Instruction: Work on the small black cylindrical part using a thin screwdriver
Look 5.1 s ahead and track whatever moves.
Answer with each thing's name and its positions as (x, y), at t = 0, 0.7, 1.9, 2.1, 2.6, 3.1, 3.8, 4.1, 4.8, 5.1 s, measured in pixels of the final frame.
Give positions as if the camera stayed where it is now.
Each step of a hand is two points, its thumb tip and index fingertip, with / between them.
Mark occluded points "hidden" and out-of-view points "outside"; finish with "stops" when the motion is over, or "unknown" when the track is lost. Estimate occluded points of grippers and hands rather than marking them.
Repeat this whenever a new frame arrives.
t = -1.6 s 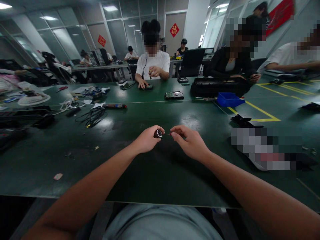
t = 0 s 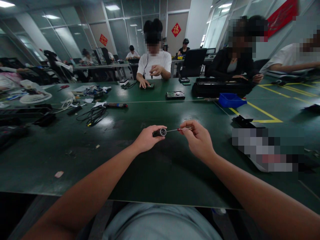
right hand: (183, 128)/(180, 127) (177, 130)/(180, 132) (179, 128)/(174, 133) (178, 131)/(174, 129) (177, 134)/(173, 131) (178, 130)/(175, 132) (181, 124)/(178, 127) (184, 121)/(183, 126) (182, 123)/(180, 126) (178, 125)/(180, 131)

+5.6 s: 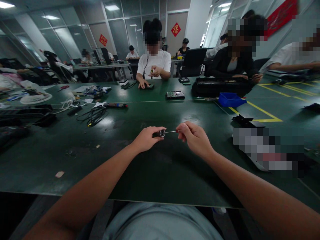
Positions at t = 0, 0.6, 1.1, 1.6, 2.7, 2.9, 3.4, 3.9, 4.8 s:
right hand: (180, 125)/(176, 131) (181, 125)/(178, 125) (181, 125)/(177, 126) (181, 126)/(179, 124) (185, 120)/(182, 124) (181, 124)/(179, 127) (183, 124)/(181, 126) stops

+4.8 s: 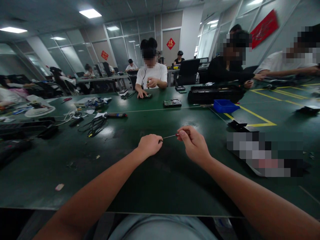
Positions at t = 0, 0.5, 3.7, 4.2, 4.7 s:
small black cylindrical part with silver rim: (161, 141) (129, 132) hidden (55, 141) (128, 130)
left hand: (162, 142)/(162, 142) (136, 125)/(135, 126) unknown

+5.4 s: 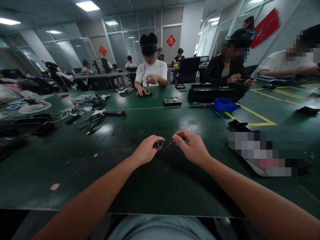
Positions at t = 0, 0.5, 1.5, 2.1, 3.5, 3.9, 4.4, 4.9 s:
thin red-handled screwdriver: (173, 141) (174, 136) (174, 139) (174, 139) (176, 135) (174, 137) stops
right hand: (174, 136)/(174, 139) (178, 133)/(176, 133) (177, 133)/(174, 139) (178, 133)/(173, 135) (180, 128)/(178, 132) (176, 133)/(178, 137) (177, 133)/(173, 136) (177, 133)/(173, 135)

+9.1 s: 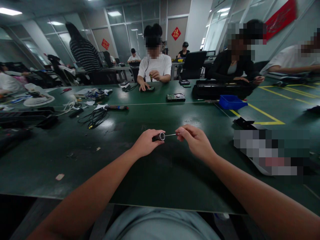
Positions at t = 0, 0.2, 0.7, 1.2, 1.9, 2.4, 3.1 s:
thin red-handled screwdriver: (176, 135) (177, 134) (177, 134) (177, 133) (181, 131) (183, 123) (185, 124)
left hand: (163, 142)/(165, 133) (163, 142)/(166, 133) (163, 142)/(166, 133) (163, 142)/(166, 133) (164, 143)/(168, 135) (161, 136)/(162, 127) (178, 157)/(178, 152)
right hand: (179, 130)/(176, 134) (180, 130)/(176, 129) (180, 130)/(179, 129) (181, 129)/(179, 129) (187, 122)/(185, 126) (189, 121)/(187, 121) (190, 122)/(187, 121)

